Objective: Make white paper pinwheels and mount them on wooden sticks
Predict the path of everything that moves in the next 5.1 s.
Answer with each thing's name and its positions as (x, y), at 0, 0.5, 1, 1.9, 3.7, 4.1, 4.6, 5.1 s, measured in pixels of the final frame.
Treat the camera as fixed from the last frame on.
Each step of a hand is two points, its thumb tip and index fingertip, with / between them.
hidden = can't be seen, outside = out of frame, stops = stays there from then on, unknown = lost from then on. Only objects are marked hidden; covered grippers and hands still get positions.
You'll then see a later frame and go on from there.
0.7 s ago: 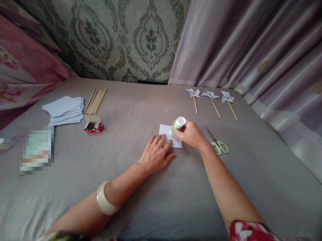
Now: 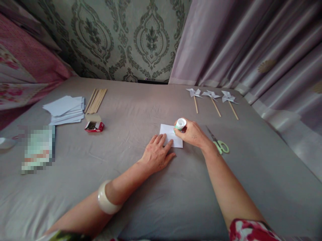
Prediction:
green and white glue stick: (180, 125) (176, 127) (183, 122) (173, 128) hidden (107, 118) stops
white paper square for a pinwheel: (171, 136) (171, 136) (171, 136) (171, 136) (169, 134) (163, 145) (165, 142) (167, 143)
left hand: (176, 155)/(173, 141) (175, 154)/(173, 142) (173, 150)/(171, 142) (168, 137)/(166, 129) unknown
right hand: (176, 129)/(176, 127) (173, 131)/(172, 129) (179, 121)/(180, 123) (172, 117)/(173, 124) (179, 147)/(175, 148) (180, 153)/(173, 152) (185, 154)/(178, 152) (184, 157)/(179, 156)

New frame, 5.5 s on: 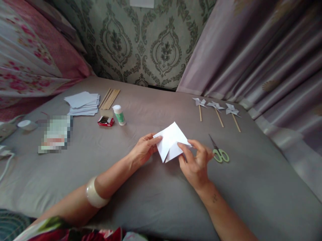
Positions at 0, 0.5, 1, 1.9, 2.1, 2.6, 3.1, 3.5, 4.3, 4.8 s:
left hand: (163, 138)/(163, 135) (168, 133)/(167, 129) (166, 144)/(167, 147) (167, 152)/(168, 149) (168, 151)/(169, 146) (167, 149)/(171, 143) (167, 147)/(172, 142) (167, 147)/(172, 142) (170, 146)/(172, 143) (174, 149)/(174, 148)
right hand: (183, 151)/(178, 145) (176, 149)/(174, 150) (171, 151)/(171, 152) (174, 144)/(172, 145) (174, 144)/(172, 145) (174, 144)/(174, 144) (175, 144)/(174, 145) (175, 144)/(174, 145) (181, 139)/(181, 139) (186, 138)/(184, 137)

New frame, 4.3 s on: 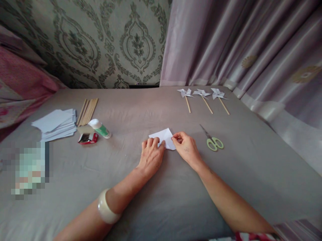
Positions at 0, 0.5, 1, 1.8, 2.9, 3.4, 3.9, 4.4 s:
left hand: (164, 148)/(165, 144) (168, 151)/(168, 149) (166, 151)/(169, 149) (158, 147)/(164, 146) stops
right hand: (173, 138)/(173, 138) (178, 135)/(177, 135) (174, 139)/(173, 136) (168, 146)/(166, 146) (169, 146)/(166, 148) (168, 145)/(169, 142) (168, 144)/(170, 139) (168, 144)/(170, 143)

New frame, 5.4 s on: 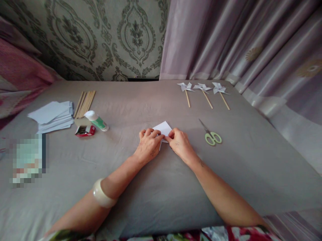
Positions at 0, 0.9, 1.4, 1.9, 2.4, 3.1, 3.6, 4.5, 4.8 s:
left hand: (160, 140)/(166, 138) (160, 140)/(166, 137) (159, 139)/(165, 138) (157, 138)/(164, 135) (148, 134)/(155, 130) (159, 138)/(157, 133) (157, 139)/(158, 133) (150, 130)/(153, 128) (151, 130)/(155, 127)
right hand: (166, 137)/(168, 138) (167, 139)/(165, 143) (166, 140)/(165, 141) (167, 141)/(165, 142) (168, 141)/(167, 145) (171, 133)/(166, 133) (179, 131)/(175, 129) (166, 146)/(162, 143) (162, 149)/(162, 149)

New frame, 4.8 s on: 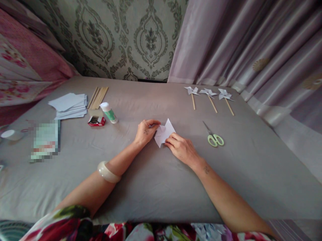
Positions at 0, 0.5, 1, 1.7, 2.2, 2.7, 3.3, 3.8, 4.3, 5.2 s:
left hand: (157, 126)/(160, 124) (160, 136)/(162, 136) (160, 142)/(161, 143) (162, 145)/(162, 145) (162, 144)/(162, 144) (161, 145)/(164, 141) (160, 145)/(164, 141) (160, 145)/(164, 140) (160, 145)/(164, 142) (160, 146)/(163, 143)
right hand: (166, 144)/(165, 145) (166, 144)/(164, 144) (166, 142)/(165, 144) (167, 140)/(165, 143) (167, 139)/(167, 137) (167, 139)/(167, 137) (167, 139)/(167, 137) (167, 139)/(167, 137) (166, 139)/(164, 138) (166, 139)/(163, 140)

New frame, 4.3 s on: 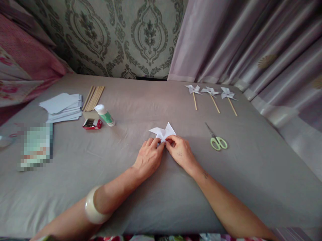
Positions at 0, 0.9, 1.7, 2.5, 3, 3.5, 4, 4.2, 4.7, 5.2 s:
green and white glue stick: (105, 115) (105, 115) (105, 115) (105, 115) (105, 115) (104, 114) (160, 135) (163, 134) (182, 131) (171, 133)
white paper square for a pinwheel: (164, 135) (162, 135) (161, 138) (162, 139) (163, 141) (162, 142) (166, 152) (166, 152) (165, 141) (162, 141)
left hand: (160, 150)/(164, 146) (161, 150)/(164, 147) (154, 138)/(154, 140) (155, 140)/(155, 140) (135, 126)/(133, 126) (113, 117)/(108, 115) (166, 146)/(163, 133) (162, 141)/(162, 134) (166, 152)/(165, 148) (166, 153)/(163, 150)
right hand: (167, 143)/(164, 141) (167, 143)/(163, 144) (168, 142)/(164, 144) (171, 144)/(166, 139) (177, 142)/(171, 143) (176, 143)/(168, 144) (165, 147)/(166, 132) (170, 143)/(169, 132) (184, 129)/(186, 127) (167, 134)/(169, 127)

